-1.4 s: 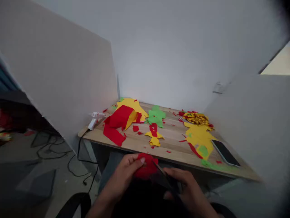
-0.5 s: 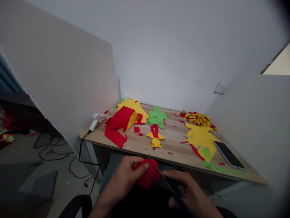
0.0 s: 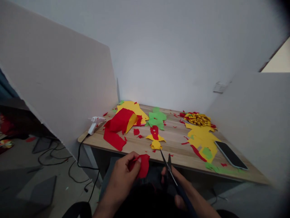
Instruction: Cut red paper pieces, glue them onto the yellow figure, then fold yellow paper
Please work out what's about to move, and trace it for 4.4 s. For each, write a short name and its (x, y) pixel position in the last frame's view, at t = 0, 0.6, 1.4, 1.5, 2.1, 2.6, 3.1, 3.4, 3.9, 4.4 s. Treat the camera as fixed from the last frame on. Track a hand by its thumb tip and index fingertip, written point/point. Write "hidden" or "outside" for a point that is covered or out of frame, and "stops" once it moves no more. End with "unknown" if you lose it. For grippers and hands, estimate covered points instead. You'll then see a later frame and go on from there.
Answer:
small round red paper cutout with a center hole: (142, 166) (142, 171) (144, 162) (145, 162) (152, 165) (146, 170) (144, 168) (143, 168) stops
dark-handled scissors: (173, 177) (163, 186) (166, 178) (167, 176) (168, 165) (165, 179) (160, 188) stops
left hand: (142, 159)/(141, 166) (144, 164)/(142, 170) (144, 156)/(143, 157) (142, 155)/(142, 155) (151, 159)/(150, 153) (148, 158)/(141, 164) (144, 157)/(137, 162) (144, 157)/(137, 161) (144, 157)/(142, 161) (144, 158)/(142, 163)
right hand: (170, 201)/(162, 176) (157, 205)/(152, 185) (160, 190)/(157, 179) (160, 185)/(158, 174) (154, 165)/(158, 158) (156, 184)/(154, 168) (153, 201)/(150, 177) (151, 201)/(149, 178) (151, 200)/(151, 195) (156, 203)/(151, 181)

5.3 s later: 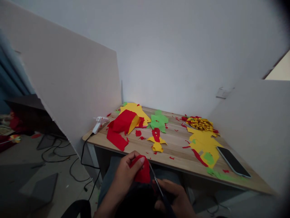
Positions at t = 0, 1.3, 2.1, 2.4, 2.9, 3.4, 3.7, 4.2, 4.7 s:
small round red paper cutout with a center hole: (142, 169) (144, 166) (147, 161) (153, 161) (154, 160) (149, 170) (143, 163) (141, 161) (138, 161)
dark-handled scissors: (159, 188) (159, 186) (170, 176) (168, 170) (172, 164) (168, 173) (160, 179) (153, 182) (159, 177)
left hand: (147, 157)/(141, 165) (151, 160)/(145, 157) (145, 153)/(146, 152) (151, 157)/(150, 152) (152, 159)/(151, 150) (156, 168)/(153, 167) (149, 155)/(146, 157) (147, 155)/(145, 158) (145, 154)/(141, 158)
right hand: (153, 207)/(151, 197) (153, 198)/(151, 179) (157, 179)/(160, 169) (154, 170)/(158, 163) (158, 169)/(161, 159) (159, 177)/(159, 162) (151, 185)/(153, 169) (142, 190)/(144, 176) (151, 186)/(150, 173)

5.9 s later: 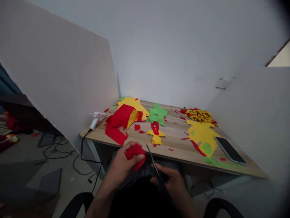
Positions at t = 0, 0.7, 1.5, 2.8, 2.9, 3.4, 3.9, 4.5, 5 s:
small round red paper cutout with a center hole: (136, 156) (141, 148) (140, 148) (142, 147) (140, 147) (138, 137) (154, 127) (156, 126) (157, 130)
dark-handled scissors: (157, 171) (154, 172) (157, 169) (152, 177) (157, 176) (175, 132) (176, 131) stops
left hand: (145, 155)/(140, 148) (138, 147)/(135, 142) (138, 146)/(136, 142) (136, 145)/(137, 144) (136, 145)/(135, 143) (141, 132)/(138, 132) (149, 127)/(155, 120) (155, 125)/(158, 118) (152, 129)/(154, 127)
right hand: (150, 181)/(148, 173) (147, 181)/(148, 164) (151, 175)/(150, 164) (150, 198)/(141, 183) (153, 191)/(148, 171) (175, 136)/(177, 129) (163, 130)/(156, 122) (158, 128)/(158, 129) (159, 130)/(158, 131)

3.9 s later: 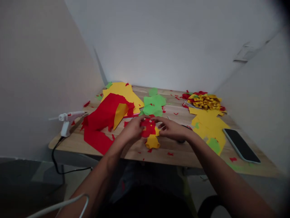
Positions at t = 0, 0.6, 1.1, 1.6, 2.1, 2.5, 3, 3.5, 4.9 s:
small round red paper cutout with a center hole: (148, 128) (151, 124) (153, 128) (152, 128) (151, 132) (152, 137) stops
left hand: (142, 127)/(150, 117) (150, 123)/(154, 112) (146, 128)/(148, 124) (145, 127)/(148, 124) (144, 130)/(146, 125) (146, 136)/(149, 132) (148, 138)/(152, 132) (151, 140)/(154, 130) (147, 133)/(147, 131)
right hand: (160, 131)/(151, 119) (154, 126)/(154, 127) (155, 128)/(154, 128) (156, 127)/(153, 123) (158, 132)/(154, 128) (158, 137)/(155, 132) (158, 139)/(155, 132) (159, 141)/(156, 131) (160, 134)/(160, 131)

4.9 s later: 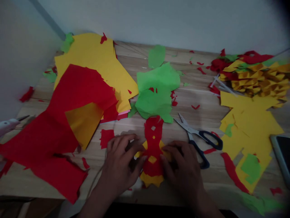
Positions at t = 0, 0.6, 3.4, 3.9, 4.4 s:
small round red paper cutout with a center hole: (152, 162) (153, 168) (153, 169) (129, 161) hidden
white hot glue gun: (5, 127) (5, 127) (201, 169) (206, 173) (188, 175)
left hand: (142, 155)/(143, 151) (144, 158)/(151, 147) (147, 164)/(151, 152) (125, 154)/(127, 149) (148, 164)/(151, 148)
right hand: (165, 154)/(165, 149) (166, 156)/(165, 159) (184, 199)/(175, 189) (202, 180)/(185, 181) (184, 185)/(177, 175)

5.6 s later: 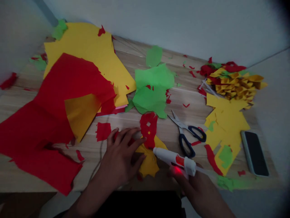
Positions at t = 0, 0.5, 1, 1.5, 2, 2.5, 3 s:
white hot glue gun: (177, 161) (185, 164) (182, 169) (182, 171) (187, 170) (173, 165) (177, 173)
right hand: (171, 167)/(168, 169) (180, 172)/(180, 181) (179, 178)/(177, 180) (179, 180)/(176, 178) (183, 178)/(179, 176) (172, 171)/(169, 179) (176, 179)/(172, 182)

